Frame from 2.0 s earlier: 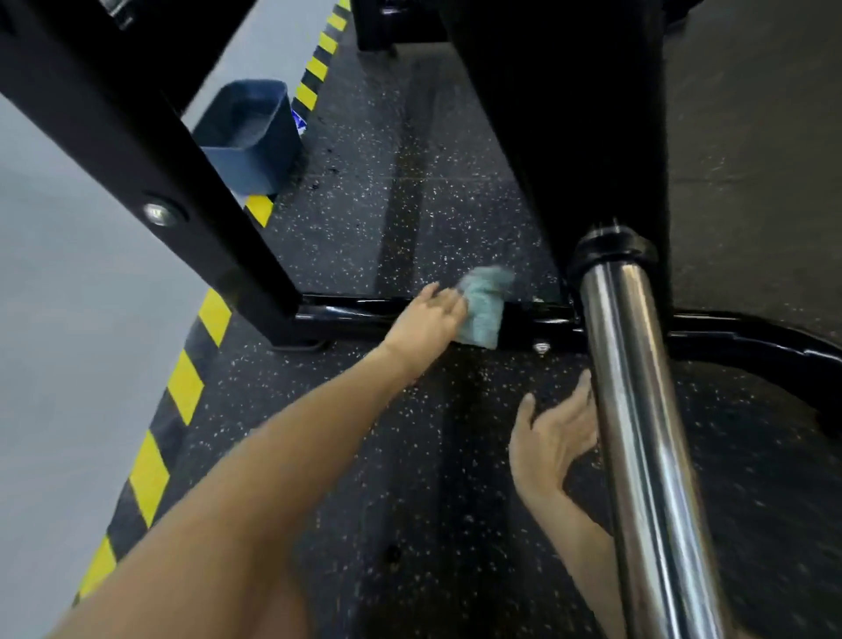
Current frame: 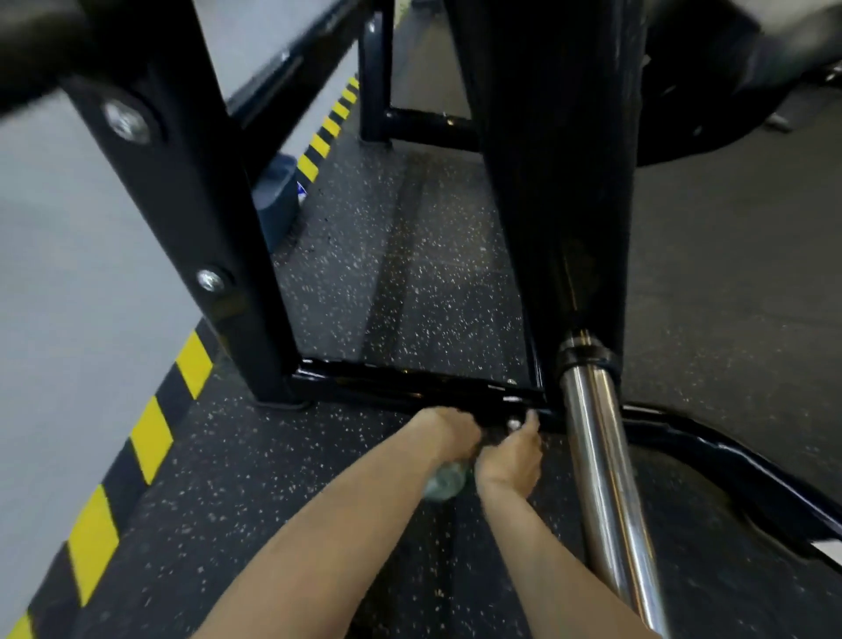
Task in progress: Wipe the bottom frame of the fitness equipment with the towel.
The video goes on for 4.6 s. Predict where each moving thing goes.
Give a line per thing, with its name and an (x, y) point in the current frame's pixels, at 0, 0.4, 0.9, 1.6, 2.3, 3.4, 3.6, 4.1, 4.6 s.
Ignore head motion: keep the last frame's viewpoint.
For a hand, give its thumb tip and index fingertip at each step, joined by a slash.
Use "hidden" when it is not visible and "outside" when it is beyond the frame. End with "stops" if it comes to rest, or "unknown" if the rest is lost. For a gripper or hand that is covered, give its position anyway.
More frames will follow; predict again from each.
teal towel: (446, 481) (384, 348) hidden hidden hidden hidden hidden hidden hidden
left hand: (461, 440)/(464, 428) (378, 315)/(380, 330) unknown
right hand: (495, 449)/(536, 414) (395, 300)/(378, 296) outside unknown

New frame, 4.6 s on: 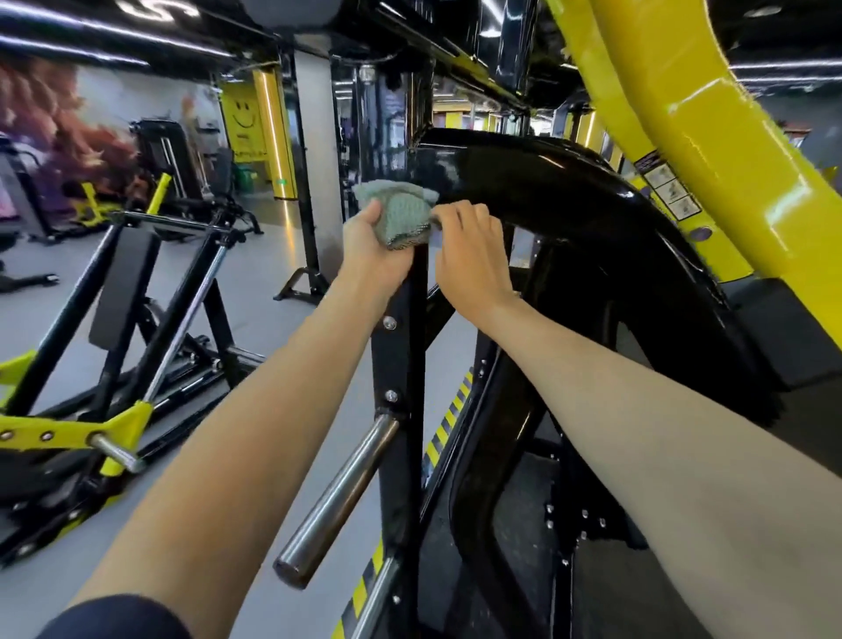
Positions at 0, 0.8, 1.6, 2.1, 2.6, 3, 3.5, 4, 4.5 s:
teal towel: (399, 213) (259, 266) (358, 241) (403, 231) (473, 212) (502, 222) (499, 223) (499, 221) (488, 227)
left hand: (377, 209)/(402, 204) (251, 242)/(260, 249) (356, 234)/(353, 233) (406, 221)/(407, 226) (467, 216)/(470, 219) (493, 231)/(501, 223) (494, 223)/(502, 220) (491, 224)/(494, 226) (481, 228)/(483, 222)
right hand: (453, 244)/(438, 213) (253, 255)/(269, 263) (368, 241)/(377, 244) (420, 236)/(419, 238) (472, 228)/(481, 222) (494, 232)/(505, 229) stops

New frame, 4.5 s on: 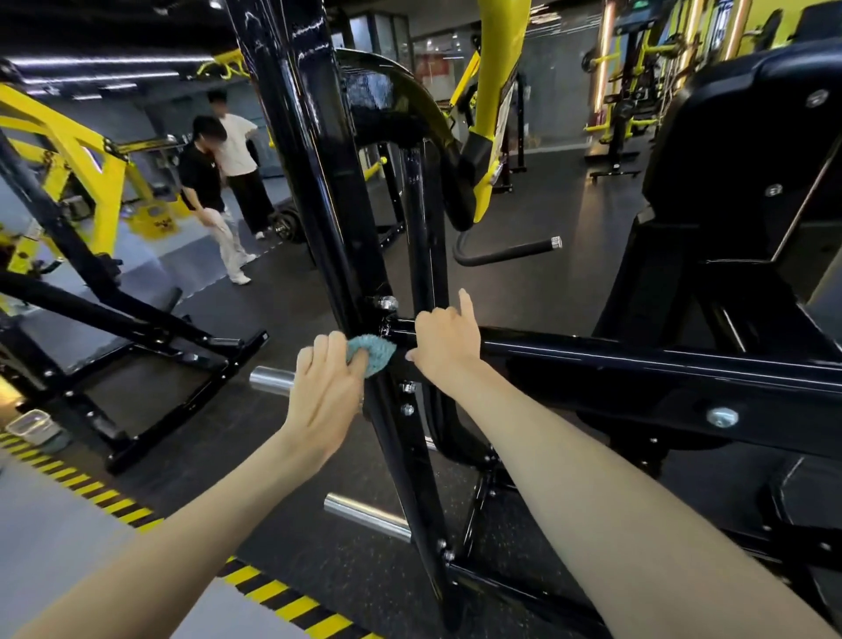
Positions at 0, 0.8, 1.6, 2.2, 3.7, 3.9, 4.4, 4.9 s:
teal towel: (370, 353) (397, 326) (389, 341) (393, 322) outside outside outside outside
left hand: (334, 379)/(341, 360) (370, 348)/(378, 341) (364, 367)/(375, 352) (367, 351)/(377, 349) outside outside outside outside
right hand: (405, 344)/(425, 332) (406, 344)/(426, 336) (404, 345)/(428, 326) (403, 344)/(427, 324) outside outside unknown

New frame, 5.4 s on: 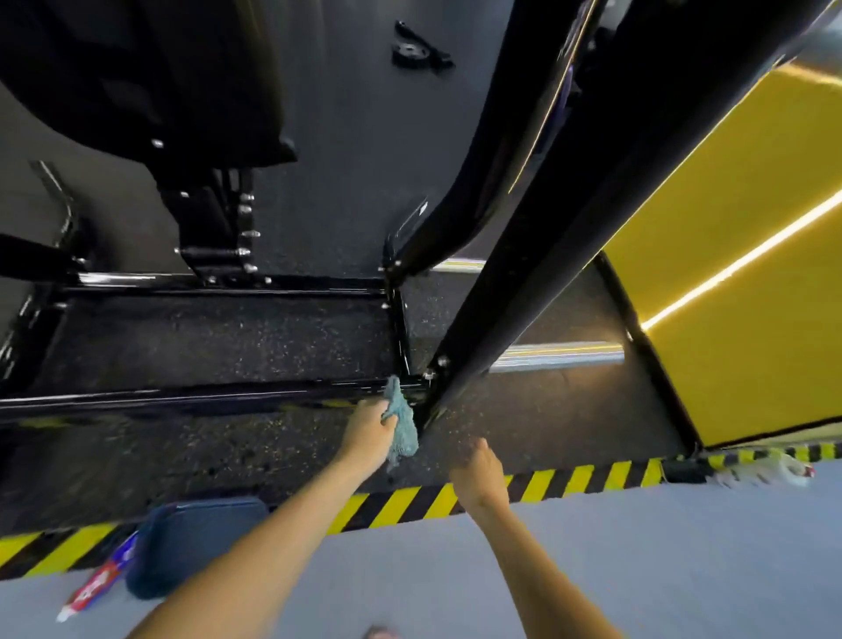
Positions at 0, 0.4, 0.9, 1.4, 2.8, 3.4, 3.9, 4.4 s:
teal towel: (399, 422) (420, 365) (430, 388) (427, 373) (56, 460) outside outside (86, 484)
left hand: (391, 415)/(392, 420) (421, 383)/(425, 365) (432, 410)/(421, 381) (422, 396)/(424, 366) (22, 445)/(30, 443) outside outside (78, 475)/(88, 475)
right hand: (458, 463)/(461, 453) (430, 412)/(445, 390) (437, 406)/(443, 394) (435, 407)/(447, 392) (113, 440)/(118, 406) outside outside (90, 510)/(78, 445)

